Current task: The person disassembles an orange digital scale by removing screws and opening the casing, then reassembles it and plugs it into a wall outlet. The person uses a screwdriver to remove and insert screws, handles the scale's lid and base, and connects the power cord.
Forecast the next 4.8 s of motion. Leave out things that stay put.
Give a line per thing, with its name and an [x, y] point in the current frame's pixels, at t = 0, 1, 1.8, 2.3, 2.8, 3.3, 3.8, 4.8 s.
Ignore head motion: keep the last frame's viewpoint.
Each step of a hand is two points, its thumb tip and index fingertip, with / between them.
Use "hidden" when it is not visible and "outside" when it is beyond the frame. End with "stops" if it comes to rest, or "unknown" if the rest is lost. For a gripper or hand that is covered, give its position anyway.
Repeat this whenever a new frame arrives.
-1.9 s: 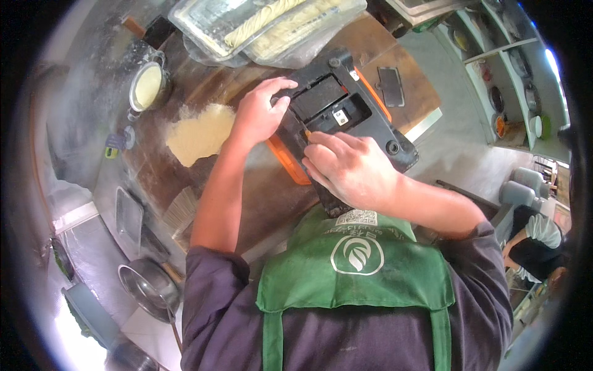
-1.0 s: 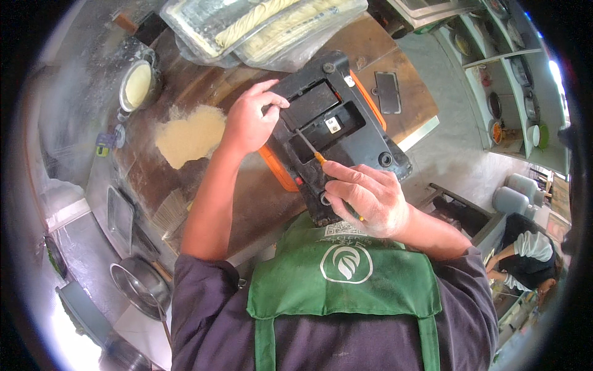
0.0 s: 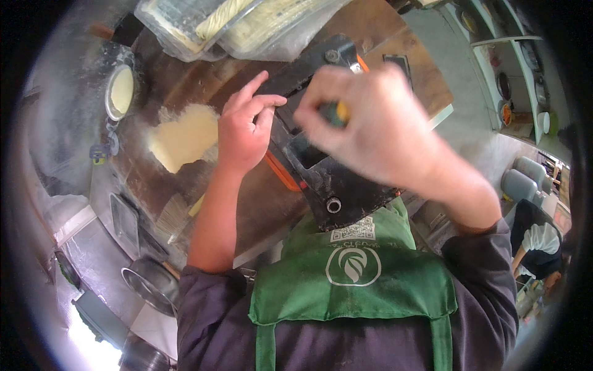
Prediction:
orange digital scale with black underside: [320, 153] [325, 132] [336, 137] [336, 134] [334, 128] [337, 127] [332, 126] [330, 124]
screwdriver with green and yellow handle: [330, 113] [354, 109] [357, 107] [426, 122] [418, 158] [434, 158] [468, 155] [449, 163]
left hand: [269, 105]/[280, 100] [265, 111]/[278, 104] [268, 104]/[275, 93] [288, 152]/[280, 140] [316, 171]/[310, 157] [303, 167]/[302, 155] [299, 165]/[299, 154] [299, 163]/[299, 154]
right hand: [312, 117]/[314, 108] [350, 107]/[355, 99] [367, 83]/[368, 87] [470, 108]/[461, 117] [461, 151]/[453, 157] [474, 164]/[464, 163] [499, 169]/[492, 162] [469, 163]/[464, 160]

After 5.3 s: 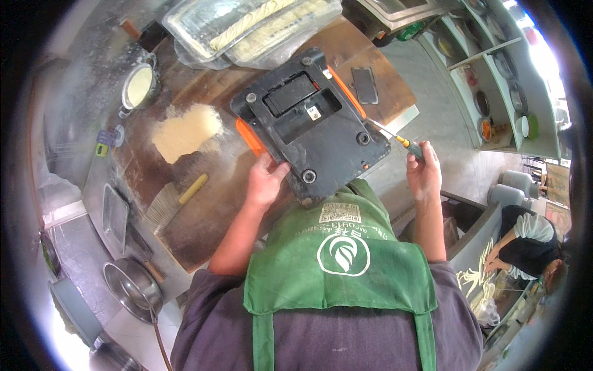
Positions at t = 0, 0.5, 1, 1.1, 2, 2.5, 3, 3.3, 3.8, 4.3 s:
screwdriver with green and yellow handle: [403, 142] [378, 117] [344, 112] [341, 113] [314, 129] [290, 134] [277, 142] [278, 142] [280, 134] [373, 111]
left hand: [285, 162]/[285, 151] [289, 122]/[273, 94] [293, 116]/[280, 95] [293, 116]/[280, 95] [272, 120]/[257, 99] [276, 123]/[253, 106] [275, 136]/[260, 118] [272, 133]/[260, 111] [284, 134]/[260, 110] [281, 124]/[279, 105]
right hand: [427, 143]/[420, 144] [409, 129]/[407, 123] [360, 131]/[366, 119] [355, 132]/[360, 121] [333, 146]/[336, 135] [302, 164]/[297, 150] [276, 183]/[275, 162] [274, 184]/[272, 163] [284, 180]/[276, 150] [397, 147]/[397, 115]

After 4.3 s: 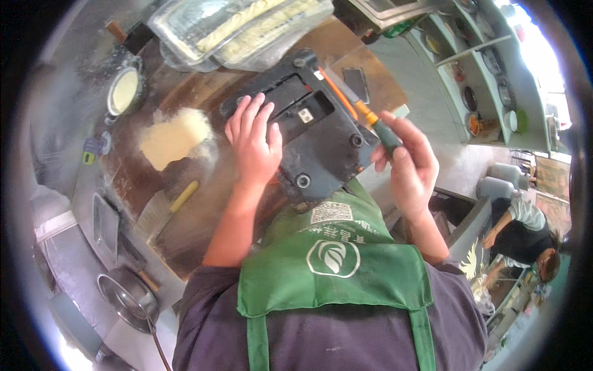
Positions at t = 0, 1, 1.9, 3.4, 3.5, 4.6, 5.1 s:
orange digital scale with black underside: [302, 128] [298, 130] [299, 129] [302, 131] [302, 131] [298, 120] [305, 147]
screwdriver with green and yellow handle: [369, 115] [380, 144] [375, 144] [342, 75] [343, 75] hidden hidden
left hand: [273, 127]/[270, 108] [277, 165]/[273, 163] [272, 160]/[276, 165] [280, 172]/[278, 167] [280, 171]/[279, 167] [216, 147]/[212, 127] [217, 167]/[207, 147]
right hand: [393, 151]/[392, 119] [363, 156]/[369, 154] [366, 155]/[370, 153] [339, 86]/[350, 78] [339, 85]/[350, 79] [364, 92]/[359, 78] [365, 109]/[361, 89]

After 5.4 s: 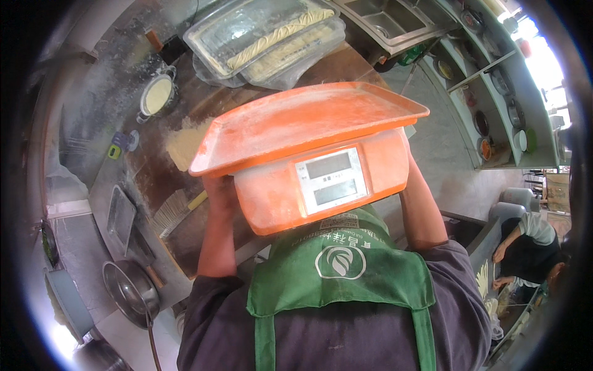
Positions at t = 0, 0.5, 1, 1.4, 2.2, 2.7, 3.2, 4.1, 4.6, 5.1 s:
orange digital scale with black underside: [315, 153] [311, 156] [309, 156] [309, 157] [308, 167] [301, 174] [296, 125] [302, 133] [304, 140] [308, 137]
left hand: [244, 165]/[228, 145] [238, 165]/[226, 149] [240, 164]/[230, 147] [241, 164]/[231, 147] [213, 159]/[220, 143] [209, 163]/[219, 144] [227, 112]/[249, 97] [230, 144]/[265, 122] [227, 157]/[261, 133] [241, 158]/[263, 134]
right hand: [364, 123]/[363, 105] [363, 125]/[362, 105] [363, 128]/[362, 109] [365, 124]/[362, 113] [383, 118]/[375, 106] [383, 121]/[381, 108] [374, 123]/[379, 103] [362, 131]/[365, 109] [355, 138]/[359, 117] [418, 104]/[392, 116]

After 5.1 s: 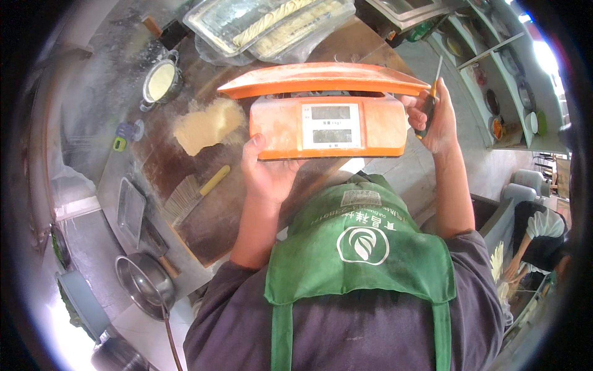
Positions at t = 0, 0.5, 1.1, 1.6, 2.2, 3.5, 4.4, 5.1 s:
orange digital scale with black underside: [326, 111] [325, 112] [325, 113] [325, 117] [324, 117] [324, 119] [321, 127] [330, 139]
screwdriver with green and yellow handle: [432, 96] [416, 69] [464, 76] [382, 120] [335, 126] [398, 117] [515, 173] [446, 121]
left hand: [257, 136]/[277, 111] [257, 137]/[279, 111] [260, 141]/[281, 115] [262, 152]/[281, 122] [263, 155]/[284, 125] [260, 152]/[279, 123] [211, 173]/[242, 131] [218, 164]/[250, 128]
right hand: [437, 79]/[411, 90] [403, 71]/[401, 78] [457, 83]/[449, 66] [413, 142]/[409, 135] [366, 168]/[357, 147] [413, 136]/[405, 127] [545, 153]/[531, 132] [443, 90]/[432, 86]

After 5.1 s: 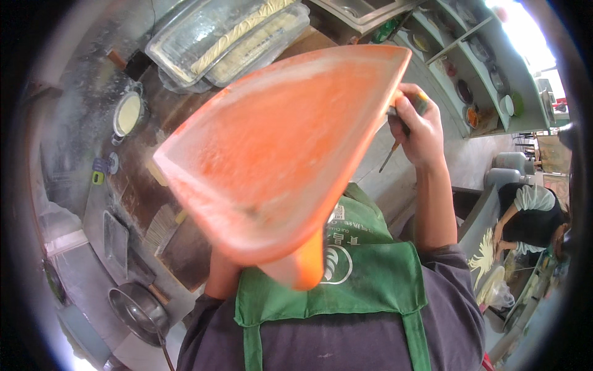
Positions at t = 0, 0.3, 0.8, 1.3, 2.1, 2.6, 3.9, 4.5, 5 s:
orange digital scale with black underside: [283, 162] [275, 168] [285, 184] [283, 180] [286, 172] [285, 138] [251, 136] [272, 131] [270, 139]
screwdriver with green and yellow handle: [404, 125] [425, 146] [468, 176] [476, 205] [387, 91] [378, 103] [316, 129] [350, 137] [366, 149]
left hand: [183, 197]/[209, 158] [190, 189]/[217, 153] [196, 181]/[223, 148] [197, 175]/[225, 143] [184, 137]/[217, 114] [195, 120]/[225, 109] [231, 114]/[266, 105] [250, 172]/[239, 133] [264, 168]/[282, 150]
right hand: [397, 94]/[387, 90] [420, 124]/[407, 100] [455, 177]/[449, 119] [437, 223]/[460, 150] [373, 92]/[356, 97] [360, 99]/[350, 102] [269, 112]/[278, 120] [317, 97]/[315, 102] [335, 141]/[335, 139]

